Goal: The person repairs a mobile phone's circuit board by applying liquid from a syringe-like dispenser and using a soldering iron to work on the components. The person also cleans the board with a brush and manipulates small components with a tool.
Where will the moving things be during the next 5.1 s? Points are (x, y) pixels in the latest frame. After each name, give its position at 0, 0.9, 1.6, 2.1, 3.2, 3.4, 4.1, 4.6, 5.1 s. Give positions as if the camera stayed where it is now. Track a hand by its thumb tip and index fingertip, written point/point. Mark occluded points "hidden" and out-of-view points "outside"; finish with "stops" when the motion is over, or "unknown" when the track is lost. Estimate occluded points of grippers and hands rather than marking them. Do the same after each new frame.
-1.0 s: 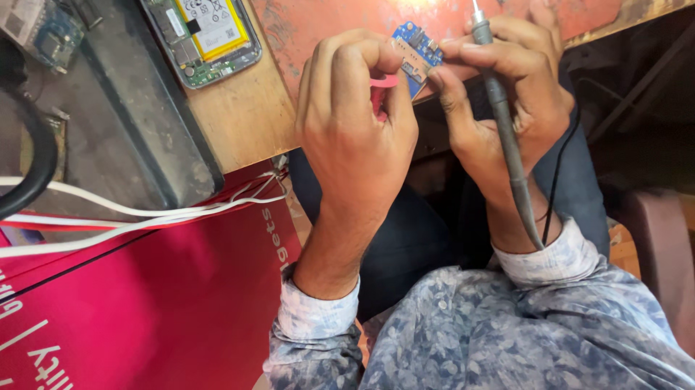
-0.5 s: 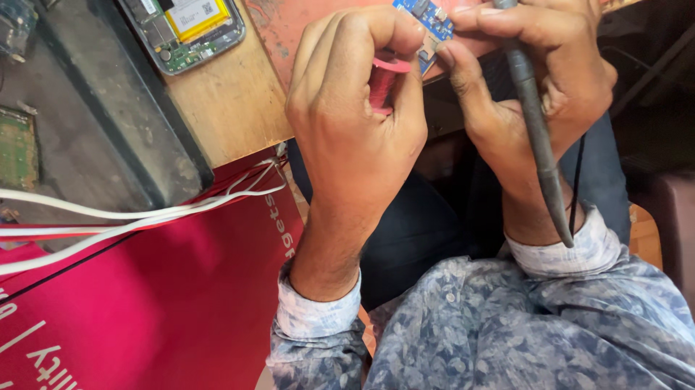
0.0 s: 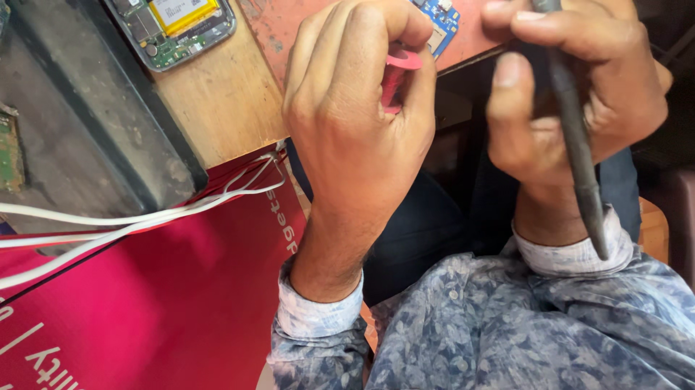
small blue circuit board: (439, 22) (430, 9) (421, 9) (428, 10) (433, 7) (435, 7) (435, 8) (436, 9) (437, 13)
soldering iron: (570, 114) (561, 152) (559, 159) (560, 162) (549, 169) (548, 169) (548, 172) (551, 173) (554, 175)
pink wire spool: (397, 74) (407, 63) (420, 72) (425, 74) (433, 76) (433, 76) (434, 75) (434, 76) (428, 76)
left hand: (422, 38)/(406, 53) (410, 51)/(406, 39) (417, 50)/(417, 39) (432, 54)/(423, 40) (441, 58)/(434, 37) (435, 62)/(433, 36) (435, 61)/(433, 40) (435, 61)/(434, 40) (434, 55)/(430, 37)
right hand: (516, 54)/(532, 21) (516, 87)/(527, 77) (511, 83)/(518, 74) (511, 80)/(519, 76) (500, 86)/(509, 81) (499, 87)/(506, 80) (497, 89)/(505, 81) (501, 88)/(512, 83) (502, 92)/(513, 90)

